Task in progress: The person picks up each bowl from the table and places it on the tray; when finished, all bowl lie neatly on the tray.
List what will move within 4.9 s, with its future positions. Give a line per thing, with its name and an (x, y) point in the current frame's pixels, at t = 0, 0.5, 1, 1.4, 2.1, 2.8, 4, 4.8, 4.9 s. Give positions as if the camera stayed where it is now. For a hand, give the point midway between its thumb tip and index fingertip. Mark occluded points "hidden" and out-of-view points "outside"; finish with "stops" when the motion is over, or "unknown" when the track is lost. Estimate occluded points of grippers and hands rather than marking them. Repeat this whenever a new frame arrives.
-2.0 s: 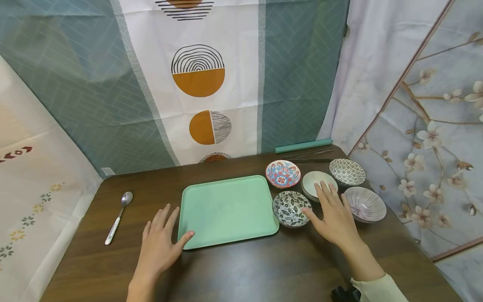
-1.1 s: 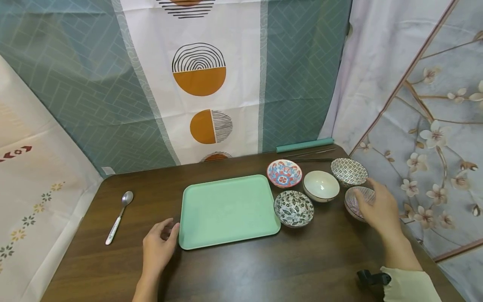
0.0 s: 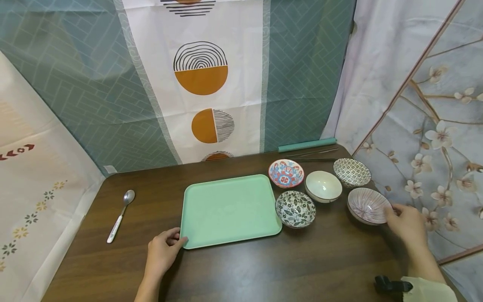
purple striped bowl: (369, 206) (378, 195) (345, 182) (309, 181) (256, 189) (226, 198) (197, 187) stops
right hand: (389, 206) (398, 196) (361, 178) (322, 176) (266, 183) (238, 194) (208, 194) (216, 196) (219, 195)

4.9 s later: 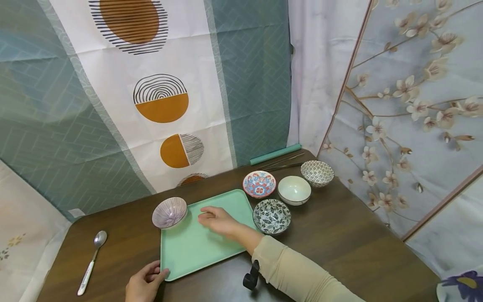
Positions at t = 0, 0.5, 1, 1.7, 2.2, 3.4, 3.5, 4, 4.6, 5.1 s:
lattice-patterned bowl: (317, 173) (317, 173) (317, 173) (317, 173) (317, 173) (317, 173) (317, 173) (319, 168) (295, 167) (259, 180)
right hand: (196, 216) (213, 205) (240, 192) (285, 173) (318, 171) (328, 177) (329, 178) (332, 172) (310, 166) (273, 178)

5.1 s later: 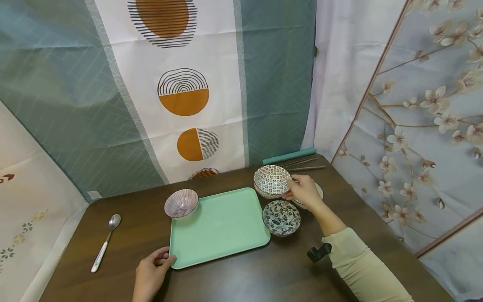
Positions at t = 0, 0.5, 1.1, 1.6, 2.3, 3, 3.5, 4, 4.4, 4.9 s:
lattice-patterned bowl: (272, 180) (241, 194) (216, 215) (199, 237) (186, 244) stops
right hand: (286, 179) (255, 190) (227, 212) (211, 232) (197, 237) (211, 215) (244, 175) (274, 164) (286, 167) (300, 165)

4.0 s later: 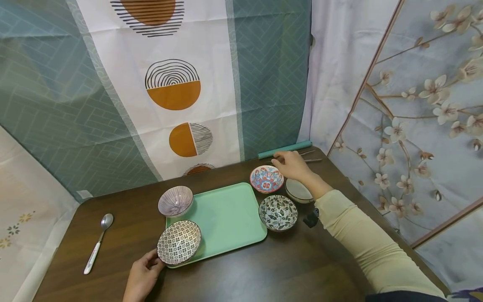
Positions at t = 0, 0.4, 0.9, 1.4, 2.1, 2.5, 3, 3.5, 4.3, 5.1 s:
metal tongs: (304, 158) (304, 158) (304, 158) (304, 158) (293, 161) (294, 162) (297, 155) (284, 154) (254, 176) (255, 170)
right hand: (270, 159) (282, 162) (296, 159) (307, 163) (306, 165) (310, 170) (315, 163) (301, 161) (272, 181) (273, 174)

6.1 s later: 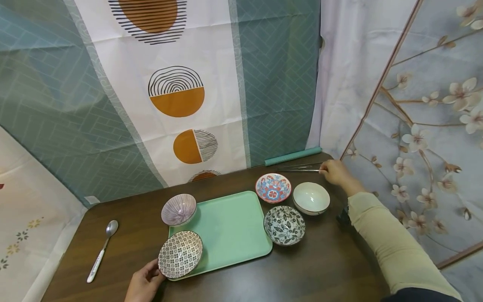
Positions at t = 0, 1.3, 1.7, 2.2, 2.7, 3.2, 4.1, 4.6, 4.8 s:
white bowl with dark rim: (311, 198) (311, 198) (311, 198) (311, 198) (307, 201) (308, 190) (253, 197) (228, 212) (221, 216)
right hand: (318, 172) (317, 173) (315, 168) (315, 188) (320, 192) (322, 183) (264, 187) (239, 202) (234, 208)

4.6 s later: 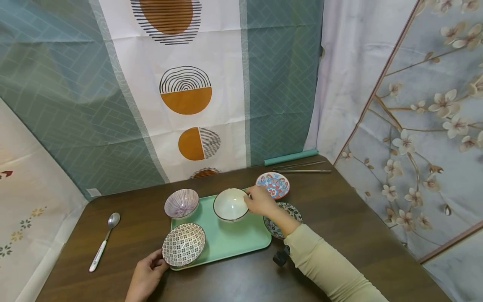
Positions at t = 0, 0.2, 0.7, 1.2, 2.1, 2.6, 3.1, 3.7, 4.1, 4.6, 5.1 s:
white bowl with dark rim: (232, 205) (225, 209) (216, 213) (212, 215) stops
red and blue patterned bowl: (273, 185) (273, 185) (273, 185) (273, 185) (273, 185) (273, 185) (277, 187) (274, 178) (257, 182) (247, 189) (246, 192)
right hand: (241, 198) (236, 203) (227, 208) (224, 211) (266, 177) (294, 183) (283, 189) (281, 180) (266, 183) (256, 189) (256, 189)

